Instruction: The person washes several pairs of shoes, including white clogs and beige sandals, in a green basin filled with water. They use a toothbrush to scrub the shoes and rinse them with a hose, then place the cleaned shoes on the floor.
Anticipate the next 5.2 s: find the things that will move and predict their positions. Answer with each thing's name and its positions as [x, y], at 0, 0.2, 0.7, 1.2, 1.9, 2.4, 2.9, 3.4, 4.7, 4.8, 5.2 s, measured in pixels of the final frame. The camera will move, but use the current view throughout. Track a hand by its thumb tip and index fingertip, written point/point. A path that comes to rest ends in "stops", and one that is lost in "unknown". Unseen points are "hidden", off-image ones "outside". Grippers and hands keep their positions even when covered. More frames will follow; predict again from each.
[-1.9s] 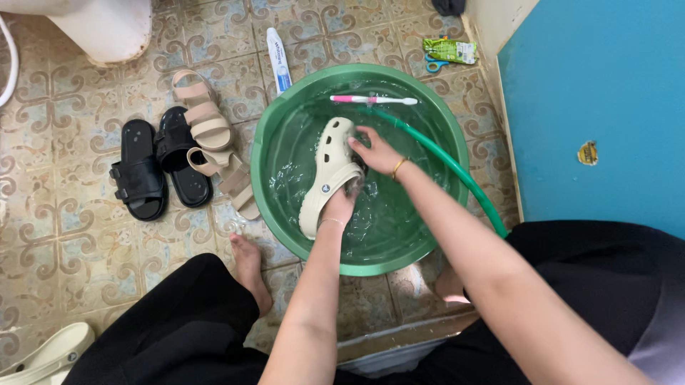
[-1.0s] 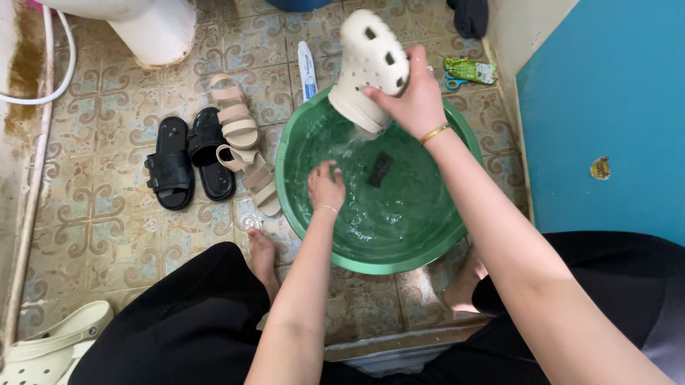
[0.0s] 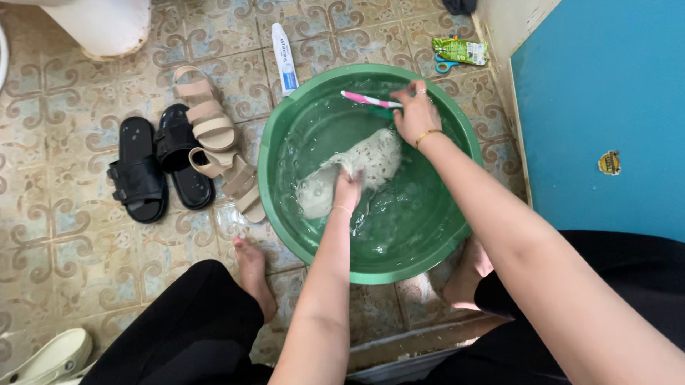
white clog: [351, 171] [354, 172] [344, 155] [358, 166] [348, 167] [340, 167] [346, 171] [349, 168] [365, 173] [360, 173] [343, 169]
pink and white toothbrush: [371, 101] [379, 104] [400, 117] [389, 157] [374, 163] [390, 162] [402, 153] [372, 177] [383, 166] [392, 160] [374, 180]
left hand: [362, 168]/[357, 165] [366, 175]/[359, 167] [346, 136]/[349, 143] [354, 166]/[359, 158] [365, 177]/[369, 182] [375, 183]/[371, 178] [360, 178]/[365, 171] [347, 174]/[360, 162] [349, 161]/[356, 160] [347, 160]/[352, 160] [324, 152]/[332, 153]
right hand: [398, 115]/[394, 98] [388, 111]/[387, 101] [392, 104]/[378, 77] [401, 161]/[395, 156] [398, 163]/[396, 161] [400, 168]/[401, 168] [407, 166]/[401, 154] [389, 183]/[383, 171] [394, 177]/[391, 166] [388, 178]/[388, 166] [385, 189]/[375, 176]

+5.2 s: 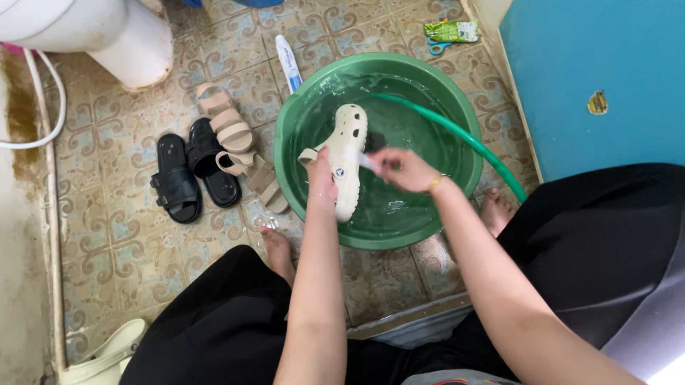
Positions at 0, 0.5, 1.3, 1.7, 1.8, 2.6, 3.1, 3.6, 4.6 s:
white clog: [345, 160] [334, 128] [345, 148] [355, 153] [358, 140] [332, 102] [333, 141] [345, 154] [340, 137]
pink and white toothbrush: [369, 163] [373, 178] [367, 136] [375, 129] [385, 117] [370, 97] [352, 123] [373, 119] [353, 128]
left hand: [325, 146]/[334, 148] [344, 163]/[341, 156] [370, 195]/[362, 179] [340, 161]/[349, 164] [342, 155]/[345, 167] [365, 191]/[359, 173] [295, 146]/[277, 135] [340, 178]/[306, 165] [336, 180]/[313, 172]
right hand: [381, 170]/[371, 159] [382, 188]/[376, 181] [344, 162]/[370, 153] [357, 169]/[380, 145] [363, 161]/[386, 135] [352, 153]/[370, 87] [366, 173]/[351, 117] [383, 146]/[383, 123] [364, 141]/[354, 129]

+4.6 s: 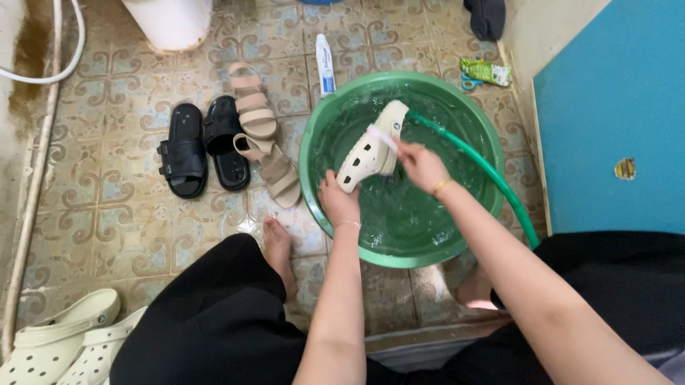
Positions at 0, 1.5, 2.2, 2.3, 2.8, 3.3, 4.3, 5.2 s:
white clog: [371, 148] [373, 133] [373, 137] [374, 144] [380, 146] [381, 144] [365, 141] [365, 141]
pink and white toothbrush: [387, 141] [388, 131] [387, 142] [406, 125] [377, 156] [408, 134] [418, 130] [410, 118]
left hand: [358, 188]/[337, 176] [351, 149]/[347, 140] [367, 185]/[348, 157] [363, 188]/[351, 159] [358, 183]/[356, 166] [356, 182]/[354, 163] [328, 149]/[335, 152] [343, 169]/[354, 168]
right hand: [396, 156]/[388, 142] [388, 149]/[386, 134] [393, 156]/[388, 143] [405, 145]/[403, 133] [383, 175]/[378, 161] [408, 162]/[406, 148] [411, 150]/[412, 136] [394, 152]/[391, 136]

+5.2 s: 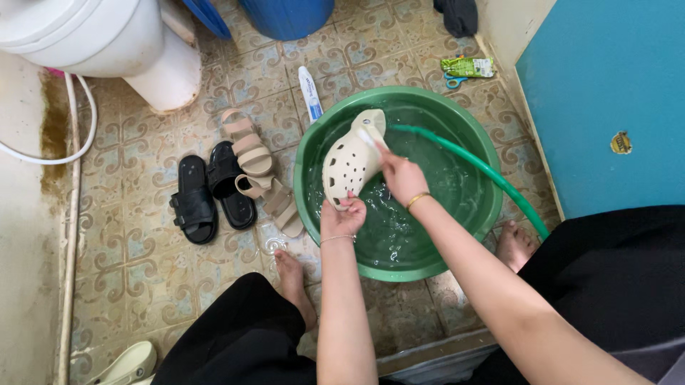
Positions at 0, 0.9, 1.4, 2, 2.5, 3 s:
white clog: [352, 158] [344, 156] [353, 156] [363, 176] [362, 171] [357, 174]
pink and white toothbrush: [372, 144] [372, 163] [375, 159] [378, 157] [426, 180] [426, 180]
left hand: [335, 191]/[346, 187] [336, 195]/[341, 199] [326, 193]/[340, 197] [323, 203]/[341, 210] [341, 190]/[317, 198] [326, 206]/[356, 211]
right hand: [380, 167]/[374, 152] [379, 183]/[372, 167] [384, 171]/[378, 156] [392, 163]/[387, 152] [413, 170]/[430, 154] [350, 159]/[381, 145]

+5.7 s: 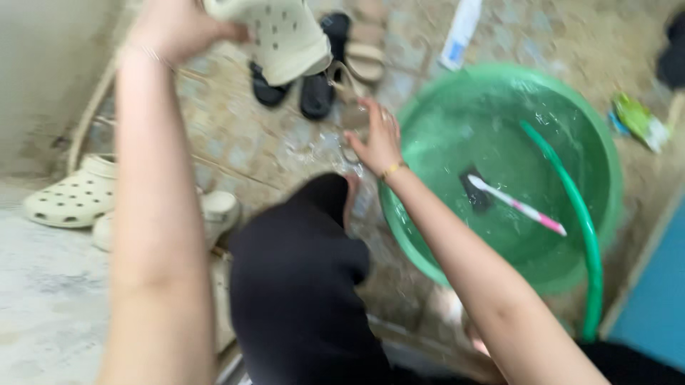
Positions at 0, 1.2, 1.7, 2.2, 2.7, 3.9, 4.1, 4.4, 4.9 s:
white clog: hidden [188, 43] [29, 120] [42, 163] [61, 164] [49, 183] [45, 182] [47, 181] [71, 159]
right hand: [348, 135]/[363, 99] [254, 77]/[246, 76] [217, 125]/[212, 104] [217, 138]/[210, 116] [237, 143]/[231, 121] [260, 141]/[258, 121] [261, 141]/[257, 123] [265, 140]/[260, 126] [296, 124]/[294, 116]

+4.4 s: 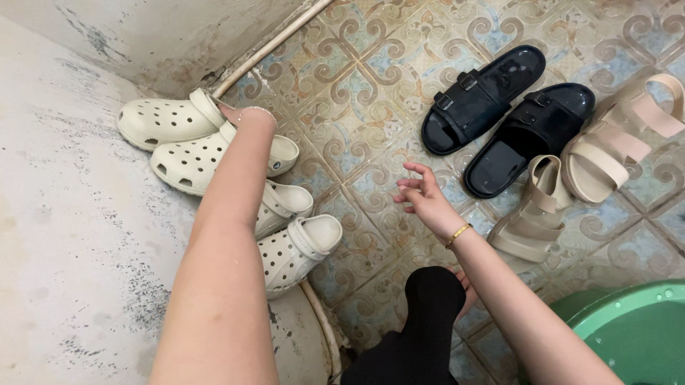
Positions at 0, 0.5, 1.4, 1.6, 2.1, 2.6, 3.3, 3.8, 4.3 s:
white clog: [177, 121] [208, 123] [208, 123] [208, 123] hidden hidden hidden hidden hidden
beige strappy sandal: [534, 211] [534, 211] [526, 250] [524, 254] outside outside [603, 334] outside outside
left hand: [260, 125]/[254, 123] [336, 106]/[329, 103] [556, 222]/[550, 209] [572, 228]/[565, 224] outside outside [621, 343]/[601, 312] outside outside
right hand: [404, 190]/[406, 166] [450, 194]/[452, 177] [646, 325]/[666, 309] [622, 340]/[647, 328] [657, 343]/[646, 310] outside [587, 357]/[614, 354] outside outside

